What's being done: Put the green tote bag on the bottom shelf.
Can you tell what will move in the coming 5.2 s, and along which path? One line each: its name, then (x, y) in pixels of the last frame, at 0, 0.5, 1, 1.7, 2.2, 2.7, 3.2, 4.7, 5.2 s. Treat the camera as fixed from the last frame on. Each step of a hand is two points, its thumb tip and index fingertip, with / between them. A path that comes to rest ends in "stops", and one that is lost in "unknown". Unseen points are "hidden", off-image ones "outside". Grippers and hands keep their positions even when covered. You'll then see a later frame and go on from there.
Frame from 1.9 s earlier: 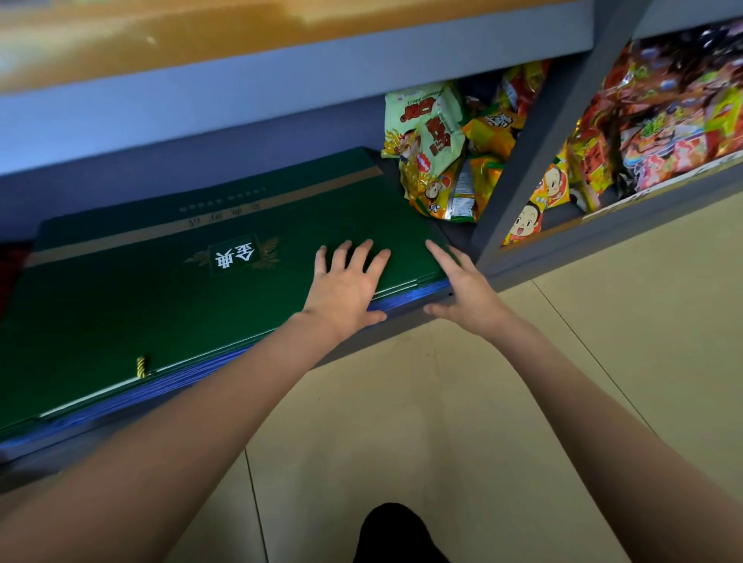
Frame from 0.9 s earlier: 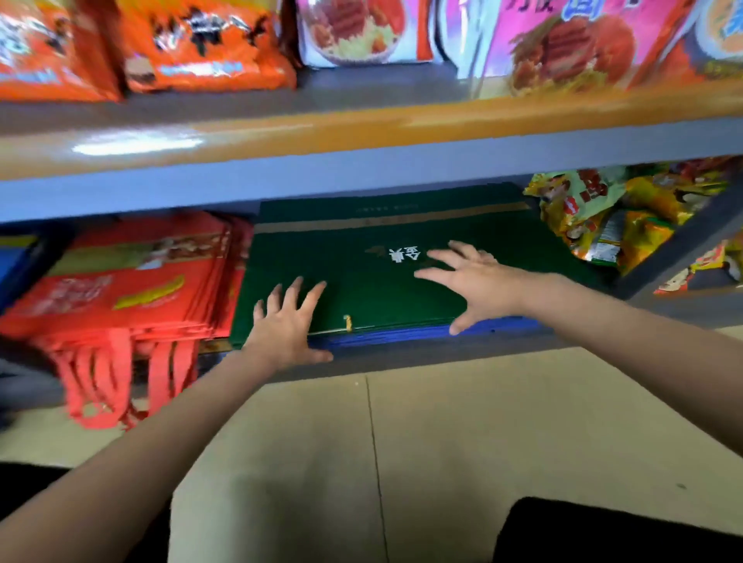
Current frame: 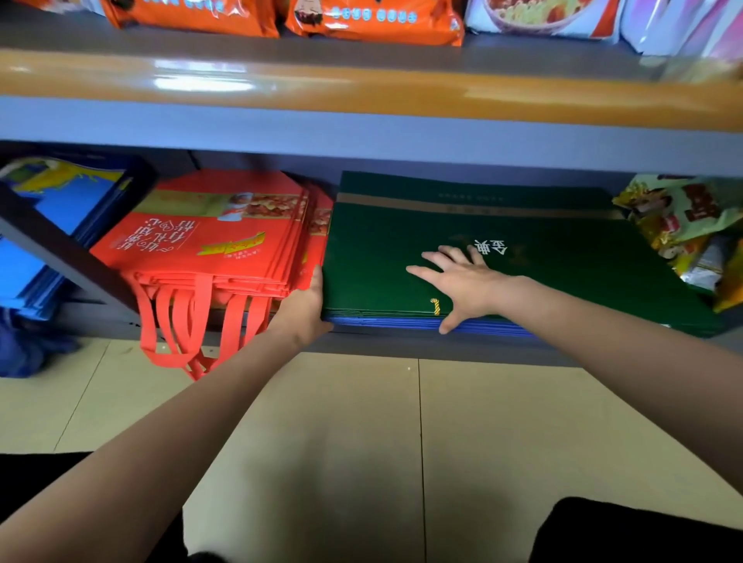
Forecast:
stack of dark green tote bags: (493, 255) (502, 256) (504, 253) (506, 255) (503, 255) (505, 253) (489, 259) (446, 261) (475, 261)
left hand: (328, 323)/(315, 260) (349, 330)/(326, 300) (342, 316)/(329, 302) (349, 322)/(360, 269) (346, 321)/(356, 278) (382, 304)/(390, 268) (434, 334)/(451, 263) (561, 341)/(600, 284) (516, 333)/(522, 255)
right hand: (439, 330)/(408, 261) (449, 332)/(430, 262) (448, 329)/(434, 263) (463, 327)/(441, 276) (460, 324)/(431, 282) (498, 322)/(476, 277) (607, 336)/(598, 289) (692, 356)/(664, 282) (613, 333)/(604, 260)

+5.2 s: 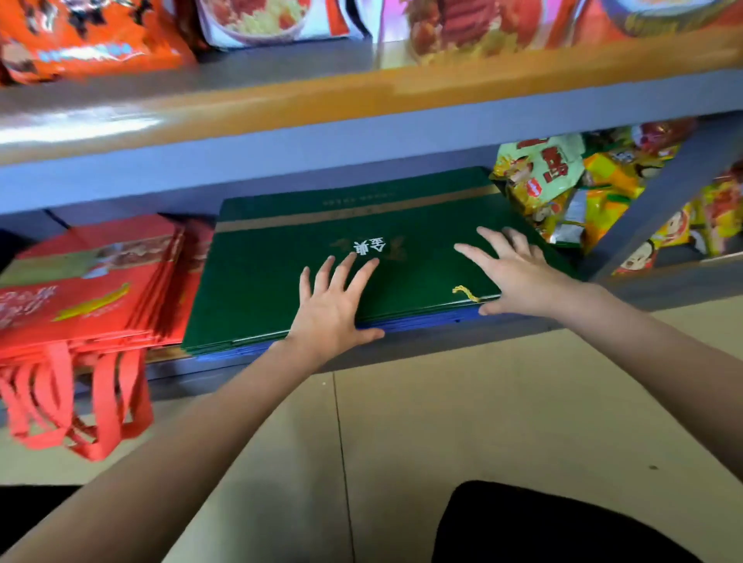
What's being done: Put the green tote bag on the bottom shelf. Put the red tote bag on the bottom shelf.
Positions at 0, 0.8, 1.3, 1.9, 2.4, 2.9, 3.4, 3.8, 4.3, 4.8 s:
stack of dark green tote bags: (369, 261) (366, 254) (344, 255) stops
stack of red tote bags: (93, 288) (93, 288) (93, 288) (75, 294) (101, 291) (100, 292) (94, 292) (97, 289) (101, 293) (104, 290)
left hand: (385, 329)/(373, 252) (202, 360)/(198, 336) (84, 341)/(98, 295) (74, 358)/(60, 303) (88, 352)/(95, 297) (90, 359)/(101, 290) (80, 367)/(86, 298) (84, 363)/(92, 293) (68, 358)/(39, 291) (68, 360)/(32, 293)
right hand: (478, 308)/(457, 239) (312, 339)/(283, 298) (169, 312)/(172, 271) (121, 301)/(147, 251) (147, 312)/(169, 267) (161, 341)/(133, 289) (166, 350)/(135, 287) (157, 354)/(122, 287) (151, 360)/(124, 288) (155, 347)/(143, 271)

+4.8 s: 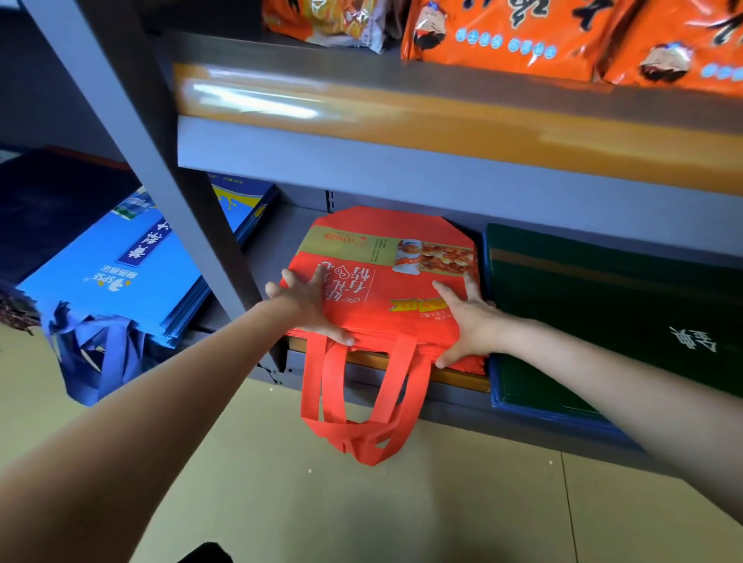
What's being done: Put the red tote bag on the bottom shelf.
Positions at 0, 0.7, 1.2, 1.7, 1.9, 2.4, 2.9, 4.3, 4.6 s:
stack of dark green tote bags: (627, 325) (627, 325) (627, 325) (627, 325) (627, 325) (627, 325) (718, 352) (741, 364) (738, 363)
stack of red tote bags: (383, 282) (397, 285) (398, 285) (410, 291) (404, 286) (402, 285) (409, 286) (419, 289) (416, 288)
left hand: (352, 346)/(322, 263) (311, 351)/(327, 267) (310, 347)/(328, 268) (434, 418)/(475, 322) (442, 374)/(462, 313) (440, 368)/(456, 312) (523, 422)/(504, 381) (529, 423)/(506, 401) (536, 410)/(503, 395)
right hand: (437, 366)/(432, 278) (475, 377)/(452, 290) (473, 373)/(452, 291) (518, 419)/(492, 385) (504, 421)/(473, 382) (509, 413)/(507, 402) (547, 426)/(534, 330) (555, 423)/(535, 355) (582, 428)/(558, 343)

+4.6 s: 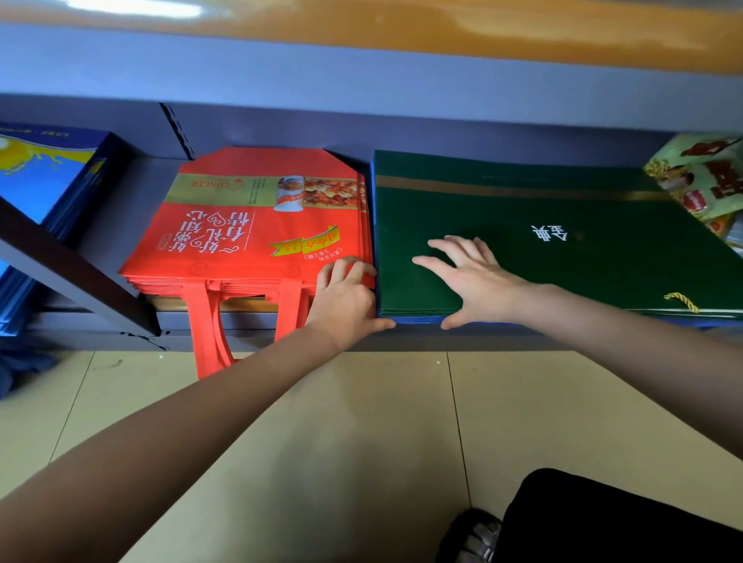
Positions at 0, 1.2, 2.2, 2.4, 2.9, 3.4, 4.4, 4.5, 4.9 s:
stack of dark green tote bags: (550, 241) (544, 239) (453, 235) stops
stack of red tote bags: (258, 221) (256, 220) (251, 225) (253, 224) (249, 223) (245, 224) stops
left hand: (398, 317)/(374, 311) (375, 310)/(372, 292) (171, 301)/(180, 212) (171, 298)/(194, 216) (172, 284)/(209, 241) (171, 238)/(203, 238) (183, 278)/(210, 243) (194, 292)/(216, 247) (177, 241)/(197, 223)
right hand: (439, 324)/(415, 254) (401, 314)/(395, 240) (347, 299)/(318, 228) (337, 304)/(321, 232) (285, 285)/(279, 241) (278, 258)/(272, 248) (287, 280)/(284, 247) (287, 283)/(284, 245) (308, 260)/(296, 226)

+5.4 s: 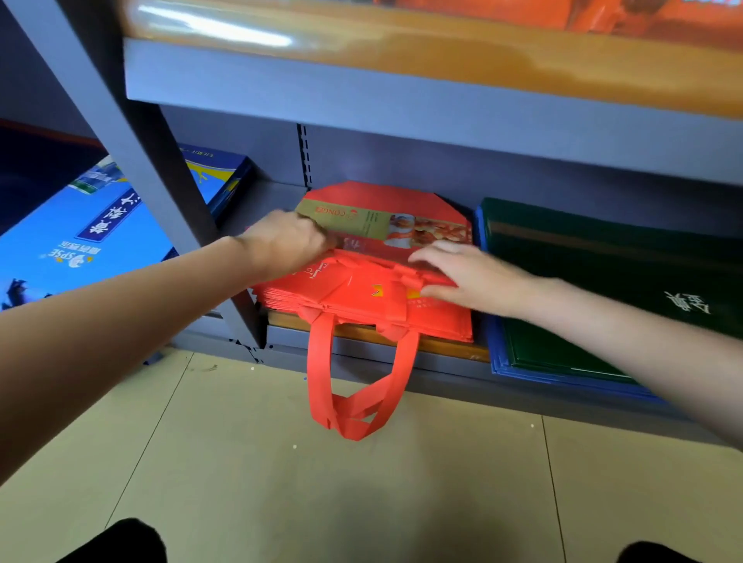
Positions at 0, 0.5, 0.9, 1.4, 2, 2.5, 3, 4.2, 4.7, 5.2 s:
left hand: (326, 243)/(343, 232) (336, 308)/(351, 255) (333, 286)/(373, 252) (334, 264)/(356, 213) (342, 291)/(370, 232) (347, 235)/(348, 207) (328, 264)/(346, 218) (326, 316)/(353, 265) (324, 264)/(357, 238) (342, 225)/(365, 199)
right hand: (416, 293)/(404, 254) (432, 275)/(422, 246) (417, 323)/(375, 282) (439, 256)/(391, 243) (447, 269)/(395, 252) (400, 256)/(403, 225) (415, 208)/(396, 183) (418, 332)/(390, 271) (430, 283)/(407, 240) (429, 335)/(407, 315)

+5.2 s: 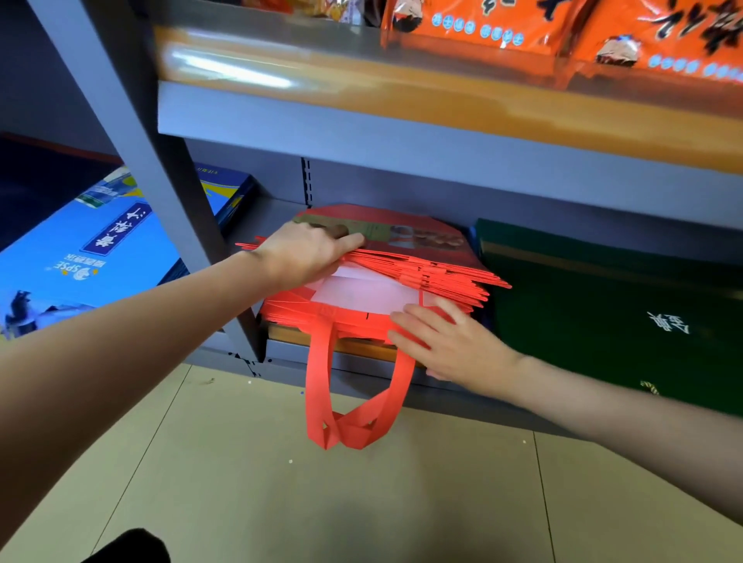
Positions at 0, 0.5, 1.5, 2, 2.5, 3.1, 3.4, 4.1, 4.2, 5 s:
stack of red tote bags: (376, 269) (374, 272) (371, 249) (365, 273) (369, 271) (370, 270) (368, 266) (369, 275) stops
left hand: (344, 245)/(366, 220) (351, 263)/(360, 237) (359, 202)/(355, 173) (357, 231)/(365, 199) (340, 330)/(374, 286) (345, 256)/(368, 223) (351, 264)/(362, 232) (334, 317)/(352, 273) (332, 328)/(355, 279) (336, 309)/(358, 268)
right hand: (426, 351)/(404, 332) (416, 344)/(413, 337) (386, 320)/(386, 281) (420, 285)/(427, 226) (409, 351)/(389, 294) (409, 308)/(402, 229) (414, 259)/(401, 227) (405, 355)/(394, 346) (404, 352)/(387, 335) (412, 356)/(389, 349)

